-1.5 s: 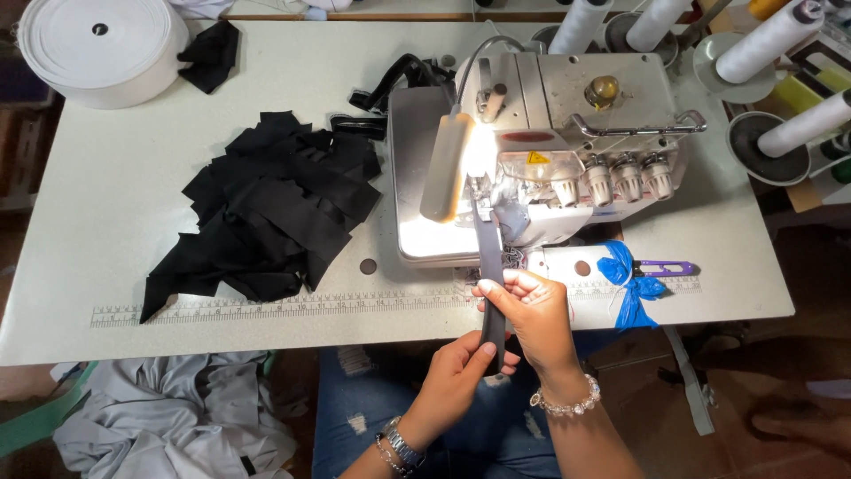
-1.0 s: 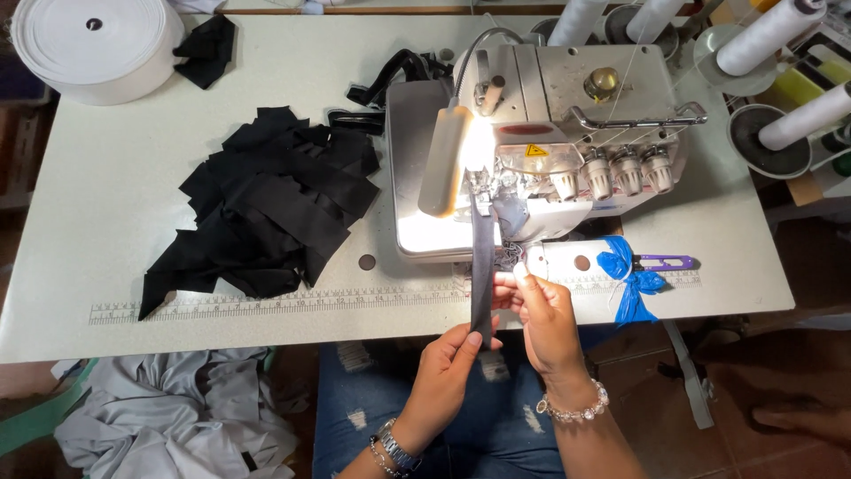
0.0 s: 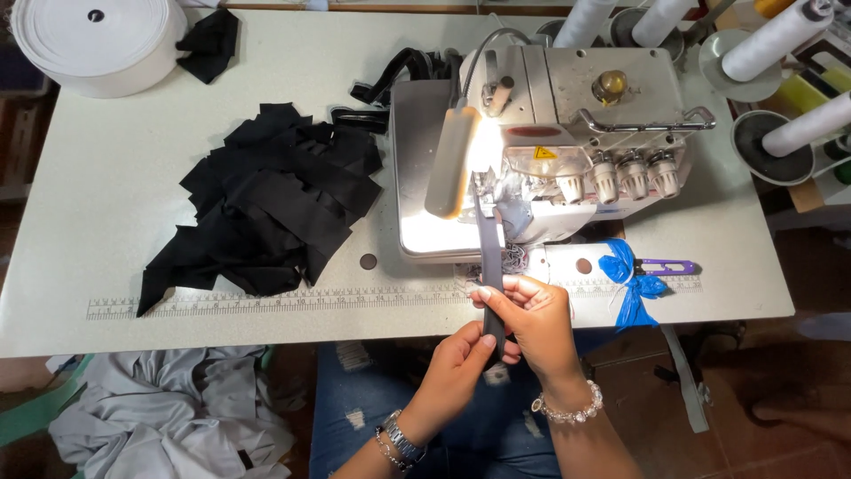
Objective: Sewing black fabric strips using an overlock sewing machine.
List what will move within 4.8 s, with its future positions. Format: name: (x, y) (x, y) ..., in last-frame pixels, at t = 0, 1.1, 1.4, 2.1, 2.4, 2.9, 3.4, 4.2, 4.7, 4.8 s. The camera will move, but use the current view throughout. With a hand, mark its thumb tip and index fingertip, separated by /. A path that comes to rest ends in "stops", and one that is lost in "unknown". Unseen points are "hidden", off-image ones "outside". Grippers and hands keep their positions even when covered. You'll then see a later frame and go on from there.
right hand: (484, 289)/(475, 295) (485, 294)/(480, 296) (484, 290)/(481, 290) (493, 278)/(482, 289) (513, 280)/(484, 294) (485, 296)/(482, 307) (486, 287)/(481, 287) (489, 297)/(477, 310) (486, 292)/(480, 287) (485, 291)/(480, 286)

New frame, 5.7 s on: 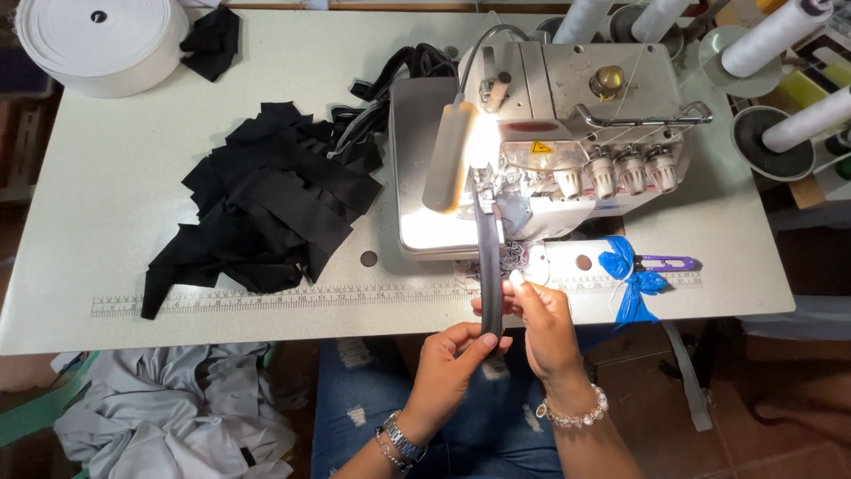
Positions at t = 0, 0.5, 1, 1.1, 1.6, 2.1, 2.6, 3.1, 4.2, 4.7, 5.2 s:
left hand: (494, 337)/(503, 336) (494, 337)/(510, 335) (496, 337)/(496, 358) (497, 341)/(513, 340) (500, 343)/(519, 340) (493, 338)/(512, 335) (499, 339)/(513, 354) (494, 336)/(502, 335) (496, 343)/(506, 349) (495, 334)/(496, 333) (494, 332)/(502, 331)
right hand: (516, 281)/(486, 289) (485, 291)/(479, 299) (501, 273)/(499, 291) (509, 270)/(493, 294) (486, 288)/(485, 296) (521, 275)/(488, 287) (482, 297)/(480, 313) (483, 284)/(480, 281) (488, 299)/(485, 301) (494, 276)/(479, 289) (511, 296)/(488, 302)

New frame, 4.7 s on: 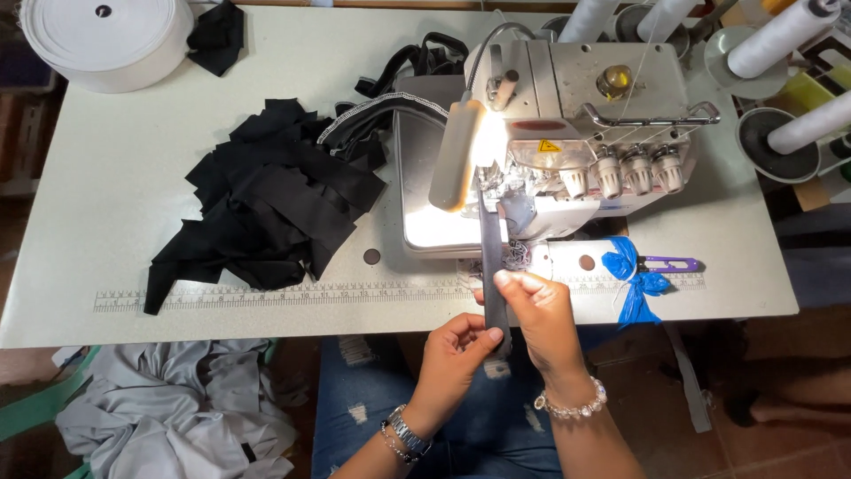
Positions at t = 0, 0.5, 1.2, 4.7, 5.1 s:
black fabric strip: (492, 255) (491, 255) (491, 210) hidden hidden
black fabric strip: hidden hidden hidden (511, 320) (503, 354)
left hand: (498, 333)/(499, 332) (497, 331)/(505, 330) (494, 298)/(503, 265) (396, 364)/(414, 340) (283, 328)/(278, 302)
right hand: (498, 275)/(482, 287) (514, 295)/(491, 301) (497, 281)/(492, 279) unknown

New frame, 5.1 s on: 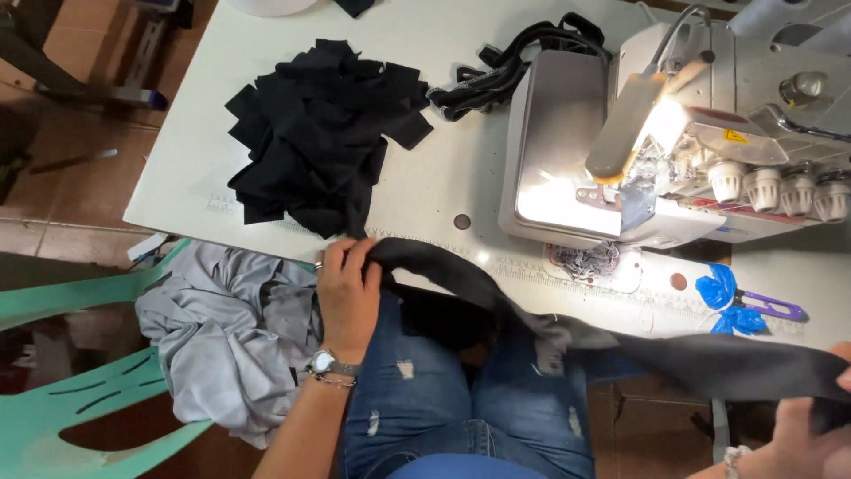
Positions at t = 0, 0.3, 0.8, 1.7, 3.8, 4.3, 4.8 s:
black fabric strip: (585, 343) (582, 340) (580, 346) (569, 341) hidden hidden (682, 385)
pile of black fabric strips: (319, 140) (319, 140) (319, 140) (319, 140) (319, 140) (339, 156) (331, 165)
left hand: (376, 265)/(379, 239) (492, 392)/(516, 385) unknown
right hand: (814, 363)/(844, 375) (768, 361)/(768, 344) (713, 337)/(728, 329) (782, 362)/(760, 339) unknown

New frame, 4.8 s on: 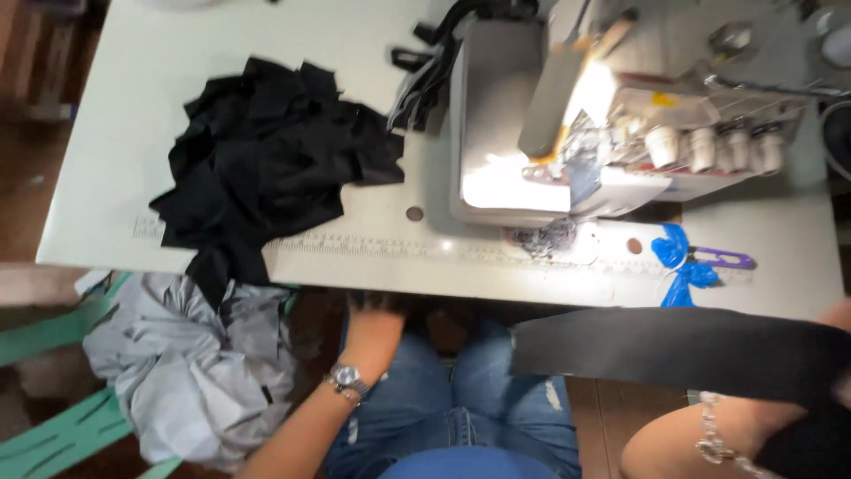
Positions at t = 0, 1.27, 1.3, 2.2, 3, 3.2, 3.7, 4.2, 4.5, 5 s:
black fabric strip: (652, 346) (523, 308) (532, 312) (525, 283) (551, 227) (549, 225) (557, 225) (565, 220) (551, 227) (543, 241)
left hand: (406, 335)/(412, 313) (512, 314)/(528, 304) (517, 318)/(533, 309) (517, 293)/(517, 272) (559, 186)/(546, 200) (554, 182)/(540, 180) (566, 178)/(558, 174) (580, 187)/(565, 169) (543, 255)/(538, 229) (535, 300)/(550, 302)
right hand: (779, 354)/(774, 330) (506, 343)/(512, 296) (508, 345)/(515, 286) (524, 301)/(534, 287) (536, 257)/(532, 268) (539, 252)/(526, 262) (543, 250)/(532, 257) (553, 241)/(550, 244) (549, 243)/(552, 237) (573, 249)/(548, 247)

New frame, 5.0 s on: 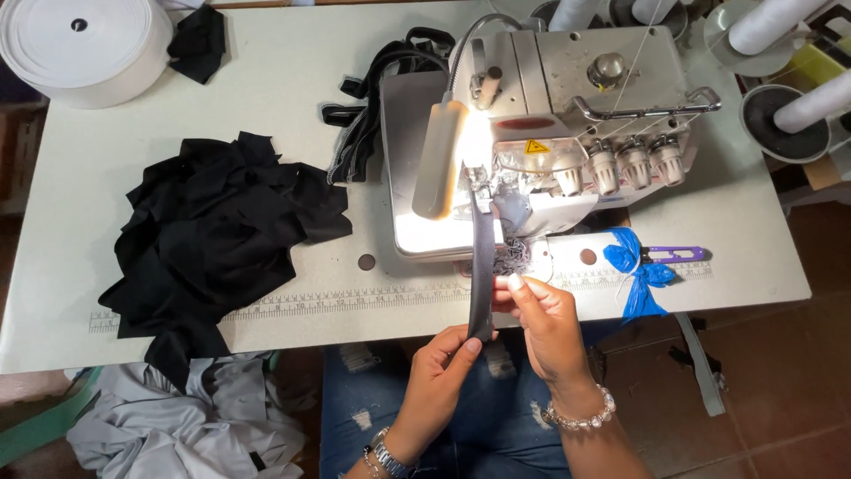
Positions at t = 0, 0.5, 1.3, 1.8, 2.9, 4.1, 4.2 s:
black fabric strip: (481, 277) (487, 274) (490, 259) stops
left hand: (478, 339)/(496, 337) (494, 348)/(504, 357) (494, 329)/(510, 329) (492, 336)/(509, 336) (497, 339)/(515, 339) stops
right hand: (511, 280)/(489, 280) (479, 311)/(473, 311) (483, 277)/(478, 279) (509, 268)/(481, 278) (486, 286)/(481, 282) (482, 295)/(479, 298) (483, 292)/(478, 296)

